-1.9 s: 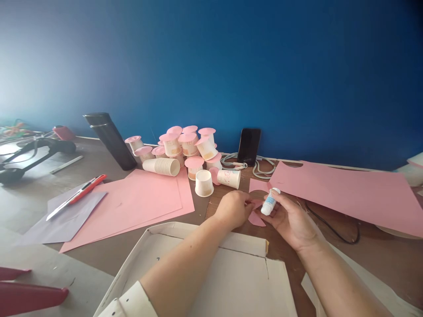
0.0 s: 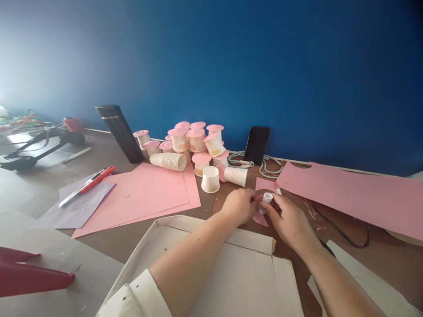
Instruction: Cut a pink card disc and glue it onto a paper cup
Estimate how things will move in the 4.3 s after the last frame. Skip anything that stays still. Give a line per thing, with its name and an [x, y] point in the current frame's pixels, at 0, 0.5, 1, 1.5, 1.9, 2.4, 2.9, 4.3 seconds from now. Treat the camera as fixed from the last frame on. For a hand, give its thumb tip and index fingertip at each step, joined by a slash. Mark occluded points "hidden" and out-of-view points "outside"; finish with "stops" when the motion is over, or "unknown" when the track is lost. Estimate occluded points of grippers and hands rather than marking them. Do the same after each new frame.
white glue stick: [266, 203] [264, 204] [263, 207] [262, 207] [280, 203] [270, 209] [265, 210] [265, 207]
right hand: [262, 201]/[261, 200] [261, 205]/[260, 202] [259, 207]/[266, 213] [259, 207]/[261, 210] [272, 197]/[277, 205] [263, 203]/[273, 213] [259, 206]/[264, 211] [260, 206]/[260, 206]

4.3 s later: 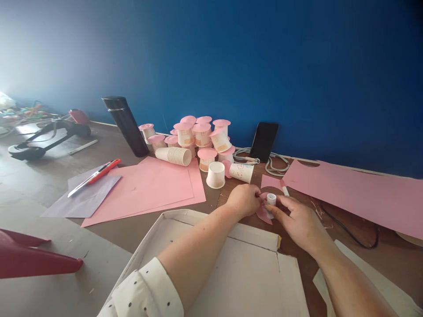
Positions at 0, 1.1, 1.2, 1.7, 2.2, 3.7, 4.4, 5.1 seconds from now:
white glue stick: [271, 204] [278, 200] [277, 200] [274, 202] [273, 209] [274, 209] [276, 204] [276, 204]
right hand: [267, 203]/[266, 204] [271, 197]/[276, 203] [269, 198]/[274, 202] [267, 201]/[268, 199] [268, 207]/[267, 203] [265, 202]/[279, 212] [266, 200]/[276, 206] [267, 200]/[275, 204]

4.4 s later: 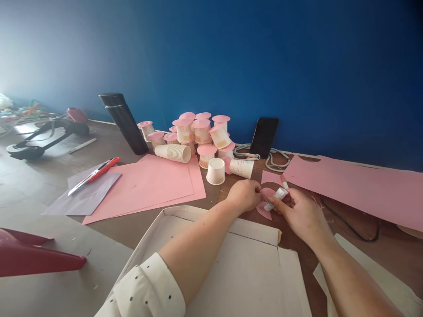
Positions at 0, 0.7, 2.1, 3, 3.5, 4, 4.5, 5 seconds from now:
white glue stick: [276, 199] [277, 199] [277, 197] [277, 207] [287, 195] [280, 200] [278, 201] [281, 208]
right hand: [266, 195]/[276, 201] [267, 195]/[275, 199] [271, 193]/[276, 200] [272, 203]/[278, 210] [284, 188]/[282, 188] [275, 197]/[274, 195] [274, 201]/[272, 196] [277, 208]/[274, 203]

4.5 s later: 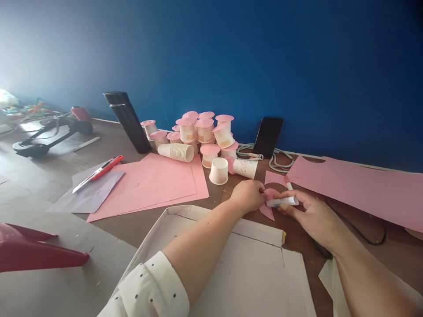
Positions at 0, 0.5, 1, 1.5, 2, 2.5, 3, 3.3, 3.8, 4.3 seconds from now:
white glue stick: [282, 202] [285, 209] [325, 193] [313, 199] [314, 198] [322, 193] [317, 192] [306, 193] [296, 192] [297, 192]
left hand: [268, 196]/[264, 200] [267, 196]/[264, 198] [268, 197]/[264, 198] [268, 198]/[265, 199] [269, 196]/[265, 199] [264, 168]/[260, 175] [254, 179]/[244, 186] [253, 182]/[245, 186] [267, 185]/[268, 186] [271, 187]/[272, 187]
right hand: [278, 202]/[276, 196] [281, 209]/[278, 204] [326, 184]/[321, 193] [308, 188]/[307, 203] [312, 187]/[311, 197] [323, 182]/[321, 187] [316, 181]/[314, 187] [301, 182]/[305, 185] [292, 184]/[297, 186] [293, 184]/[299, 186]

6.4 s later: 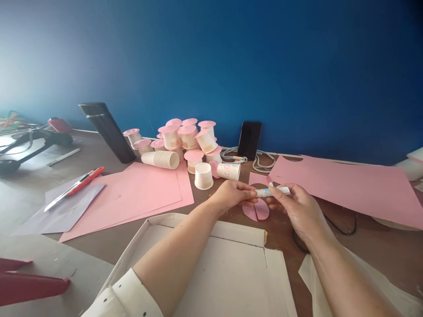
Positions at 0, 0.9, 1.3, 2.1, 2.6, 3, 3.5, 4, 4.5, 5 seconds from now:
white glue stick: [274, 192] [289, 200] [293, 190] hidden hidden hidden hidden hidden hidden hidden
slit pink card disc: [256, 209] [256, 209] [256, 207] [273, 172] [267, 175] stops
clear glue stick cap: [259, 193] [276, 193] [281, 184] hidden hidden hidden hidden hidden hidden hidden
left hand: [261, 192]/[259, 193] [242, 196]/[244, 199] [243, 196]/[243, 199] [250, 171]/[250, 180] [257, 180]/[256, 184] [257, 180]/[257, 184] [257, 182]/[258, 186] [258, 184]/[256, 187] [259, 185]/[255, 188] [262, 186]/[256, 188]
right hand: [269, 185]/[273, 188] [287, 191]/[292, 196] [263, 206]/[276, 227] [284, 181]/[285, 194] [275, 182]/[275, 192] stops

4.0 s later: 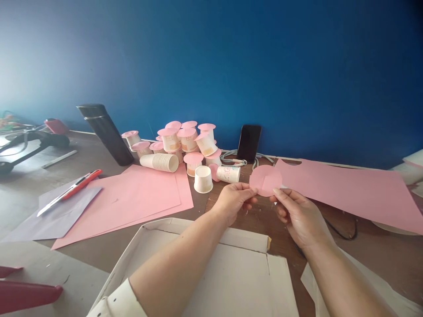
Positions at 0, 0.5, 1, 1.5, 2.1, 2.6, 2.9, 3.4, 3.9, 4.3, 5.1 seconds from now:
slit pink card disc: [266, 180] [266, 181] [266, 180] [265, 181] [273, 187] [276, 191] [276, 192] [276, 192] [277, 192] [267, 177] [265, 168]
left hand: [258, 188]/[257, 191] [260, 189]/[255, 192] [263, 190]/[256, 192] [263, 193]/[257, 192] [270, 200]/[260, 194] [274, 204]/[262, 196] [273, 204]/[262, 196] [273, 206]/[261, 196] [277, 204]/[266, 203] [268, 186]/[262, 191] [260, 179]/[262, 186]
right hand: [273, 187]/[272, 194] [273, 187]/[273, 195] [273, 188]/[272, 195] [272, 188]/[270, 196] [268, 191]/[266, 188] [270, 189]/[271, 192] [270, 189]/[273, 195] [272, 189]/[274, 192] [272, 189]/[272, 192] [274, 189]/[271, 189] [270, 191]/[270, 187]

